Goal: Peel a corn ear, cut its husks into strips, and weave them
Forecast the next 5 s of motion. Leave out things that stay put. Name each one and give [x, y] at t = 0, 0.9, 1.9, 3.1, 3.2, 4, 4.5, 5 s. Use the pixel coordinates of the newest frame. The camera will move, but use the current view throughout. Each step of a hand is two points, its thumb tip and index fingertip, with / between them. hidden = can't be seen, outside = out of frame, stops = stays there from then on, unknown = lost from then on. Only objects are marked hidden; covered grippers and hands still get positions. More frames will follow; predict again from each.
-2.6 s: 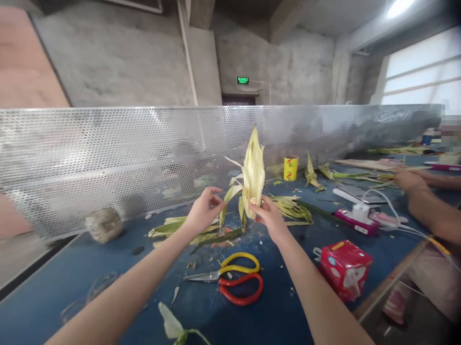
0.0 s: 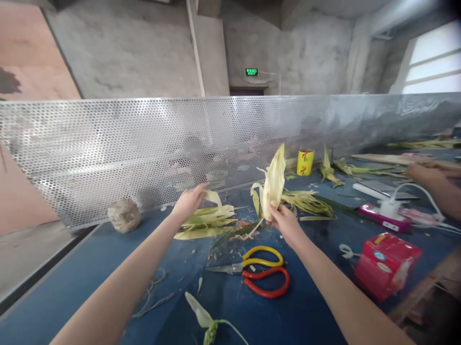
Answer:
pale green corn ear with husks: [274, 182] [299, 171] [241, 183] [221, 217] [224, 215] [245, 222] [244, 219] [237, 214]
long pale husk leaf with green tip: [210, 198] [193, 217] stops
left hand: [204, 194]/[209, 185] [250, 235]/[254, 241] [237, 212]/[208, 195] [212, 237]/[184, 216] [216, 236]/[187, 218] [216, 242]/[196, 219] [222, 239]/[204, 227] [229, 243]/[210, 230]
right hand: [267, 204]/[267, 204] [281, 192]/[276, 194] [249, 214]/[247, 209] [225, 224]/[229, 230] [230, 218]/[235, 227] [232, 247]/[228, 237] [237, 239]/[231, 241] [229, 244]/[227, 243]

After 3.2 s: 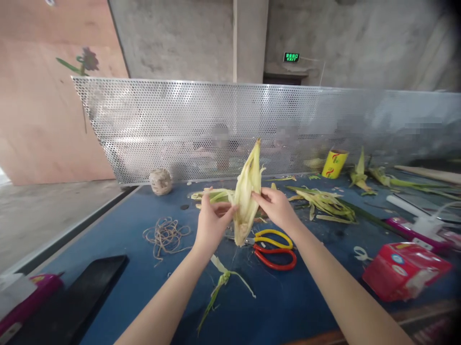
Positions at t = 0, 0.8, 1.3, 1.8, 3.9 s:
pale green corn ear with husks: [247, 192] [264, 202] [263, 200] [257, 194] [274, 186]
left hand: [238, 206]/[214, 189] [236, 212]/[222, 191] [242, 211]/[227, 199] [248, 215]/[231, 203] [250, 218]/[230, 197]
right hand: [252, 194]/[255, 204] [249, 220]/[246, 212] [254, 215]/[249, 215] [248, 216]/[244, 216] [261, 202]/[262, 204]

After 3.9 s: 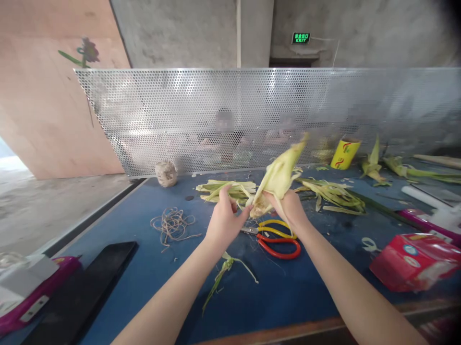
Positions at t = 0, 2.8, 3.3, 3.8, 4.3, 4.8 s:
pale green corn ear with husks: [278, 175] [125, 175] [142, 179] [135, 180] [163, 180] [228, 209]
narrow pale husk leaf: hidden hidden [244, 160] [237, 171] [231, 182] [231, 182]
left hand: [252, 207]/[233, 187] [160, 179]/[150, 173] [154, 180]/[146, 175] [154, 182]/[146, 179] [181, 183]/[171, 173] [228, 203]/[220, 197]

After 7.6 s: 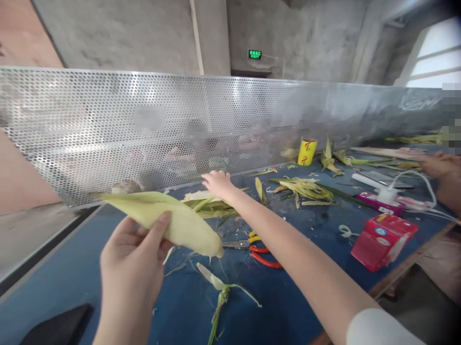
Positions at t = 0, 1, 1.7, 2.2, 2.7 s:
pale green corn ear with husks: [166, 218] [213, 221] [204, 220] [224, 213] [227, 209]
left hand: [172, 215]/[159, 200] [210, 226]/[184, 203] [206, 224]/[187, 207] [194, 220]/[192, 215] [209, 223]/[205, 217]
right hand: [205, 183]/[203, 181] [207, 215]/[202, 209] [211, 225]/[211, 206] unknown

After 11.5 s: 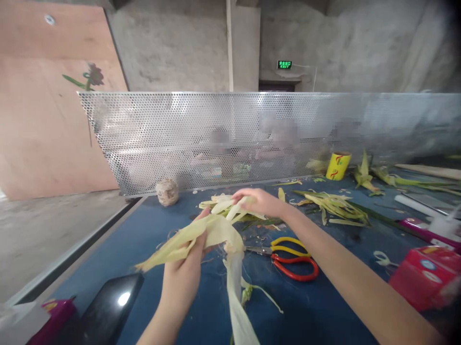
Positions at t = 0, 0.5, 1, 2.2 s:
pale green corn ear with husks: [196, 238] [230, 206] [265, 204] [269, 211]
left hand: [206, 226]/[204, 210] [239, 201]/[235, 186] [254, 227]/[237, 205] [268, 235]/[252, 202]
right hand: [241, 209]/[232, 203] [249, 227]/[242, 196] [266, 205]/[270, 220] [268, 209]/[268, 219]

